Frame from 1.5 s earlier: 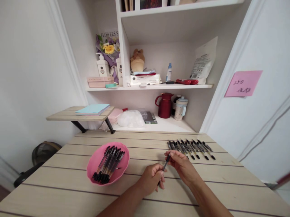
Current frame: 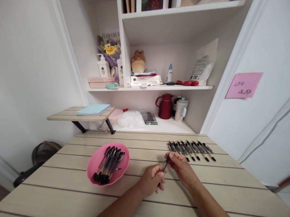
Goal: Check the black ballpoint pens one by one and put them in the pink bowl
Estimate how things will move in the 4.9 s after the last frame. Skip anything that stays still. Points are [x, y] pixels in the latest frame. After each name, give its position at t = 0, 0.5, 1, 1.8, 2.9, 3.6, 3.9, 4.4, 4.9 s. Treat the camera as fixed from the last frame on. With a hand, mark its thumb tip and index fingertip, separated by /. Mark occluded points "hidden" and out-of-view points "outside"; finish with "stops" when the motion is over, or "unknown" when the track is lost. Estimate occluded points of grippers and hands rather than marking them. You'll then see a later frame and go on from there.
black ballpoint pen: [164, 169] [164, 170] [163, 169] [159, 165] [155, 162] [163, 164] [163, 164] [163, 164] [165, 163]
clear and black pen cap: hidden hidden hidden [169, 144] hidden [177, 152] [176, 153] [178, 150] [179, 150]
left hand: [164, 175]/[166, 174] [164, 175]/[166, 175] [163, 174]/[166, 174] [161, 168]/[163, 168] [156, 162]/[158, 164] [160, 167]/[164, 166] [162, 167]/[165, 165] [162, 168]/[165, 165] [163, 170]/[166, 165]
right hand: [170, 155]/[167, 156] [169, 155]/[167, 157] [169, 156]/[166, 155] [171, 147]/[170, 147] [158, 157]/[156, 159] [177, 155]/[177, 150] [177, 153]/[174, 149] [181, 151]/[179, 147] [180, 150]/[178, 146]

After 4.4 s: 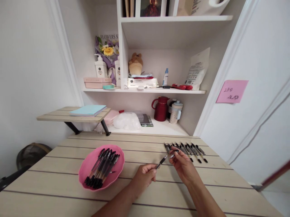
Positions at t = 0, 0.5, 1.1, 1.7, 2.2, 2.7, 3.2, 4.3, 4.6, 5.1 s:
black ballpoint pen: [158, 166] [160, 165] [158, 166] [157, 167] [156, 164] [148, 161] [130, 148] hidden hidden hidden
black ballpoint pen: [169, 156] [169, 156] [169, 156] [169, 156] [169, 156] [169, 156] [169, 156] [168, 154] [167, 156] [144, 162]
clear and black pen cap: [173, 152] [174, 152] [165, 157] [164, 159] [162, 157] [151, 149] [139, 140] hidden hidden hidden
left hand: [157, 170]/[160, 167] [158, 172]/[161, 168] [157, 171]/[161, 168] [156, 171]/[160, 169] [155, 170]/[158, 169] [149, 166]/[151, 163] [126, 153]/[130, 151] [144, 177]/[146, 177] [157, 173]/[156, 171] [149, 161]/[150, 163]
right hand: [175, 153]/[173, 149] [175, 152]/[173, 148] [165, 158]/[164, 155] [163, 159]/[161, 156] [160, 160]/[158, 156] [153, 172]/[152, 176] [153, 174]/[151, 175] [167, 161]/[168, 162] [170, 162]/[171, 165] [159, 166]/[162, 174]

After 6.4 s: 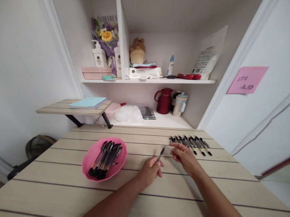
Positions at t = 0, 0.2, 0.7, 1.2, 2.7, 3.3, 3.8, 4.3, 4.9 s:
clear and black pen cap: hidden hidden hidden hidden [172, 140] [172, 140] [172, 140] [168, 137] [169, 151]
right hand: [171, 148]/[172, 148] [173, 146]/[171, 145] [170, 148]/[169, 148] [168, 149]/[168, 153] [169, 152]/[167, 151] [170, 151]/[169, 152] [175, 144]/[174, 143] [170, 141]/[168, 138] [169, 154]/[170, 154]

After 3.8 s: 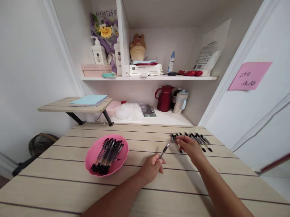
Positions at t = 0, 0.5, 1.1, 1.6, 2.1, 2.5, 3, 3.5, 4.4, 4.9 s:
black ballpoint pen: [161, 156] [161, 155] [161, 155] [164, 157] [164, 158] [164, 157] [163, 158] [162, 157] [153, 149] [148, 144]
clear and black pen cap: [172, 137] [169, 133] [170, 147] [184, 142] [178, 145] [171, 149] [171, 149] [170, 149] [155, 138] [151, 133]
left hand: [161, 162]/[164, 165] [160, 161]/[163, 164] [161, 161]/[164, 164] [163, 164]/[166, 167] [164, 164]/[166, 168] [164, 163]/[166, 167] [164, 164]/[166, 168] [162, 164]/[166, 167] [155, 151]/[156, 153] [151, 148]/[150, 140]
right hand: [175, 140]/[175, 140] [171, 137]/[169, 135] [170, 150]/[171, 150] [179, 142]/[180, 143] [174, 146]/[174, 144] [167, 150]/[168, 149] [166, 151]/[166, 151] [165, 151]/[165, 153] [160, 160]/[160, 165] [160, 158]/[161, 164]

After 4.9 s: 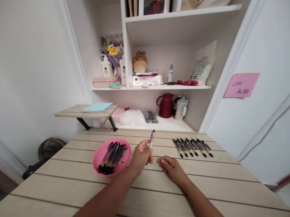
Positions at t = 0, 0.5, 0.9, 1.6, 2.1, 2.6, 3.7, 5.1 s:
black ballpoint pen: [150, 147] [111, 153] [111, 154] hidden hidden hidden hidden hidden
black ballpoint pen: [179, 149] [179, 149] [179, 149] [178, 149] [160, 154] [161, 154] [172, 158] [171, 159]
clear and black pen cap: [152, 136] [116, 147] [114, 146] hidden hidden hidden hidden hidden
left hand: [153, 150]/[151, 143] [108, 154]/[111, 153] [109, 154]/[111, 152] [140, 154]/[142, 152] [160, 152]/[162, 155] [162, 153]/[164, 158] [171, 163]/[172, 167] [170, 163]/[172, 167]
right hand: [161, 160]/[162, 167] [160, 163]/[161, 169] [160, 164]/[161, 169] [180, 155]/[180, 157] [176, 156]/[176, 159] [184, 150]/[182, 151] [178, 150]/[177, 150] [176, 151]/[177, 153]

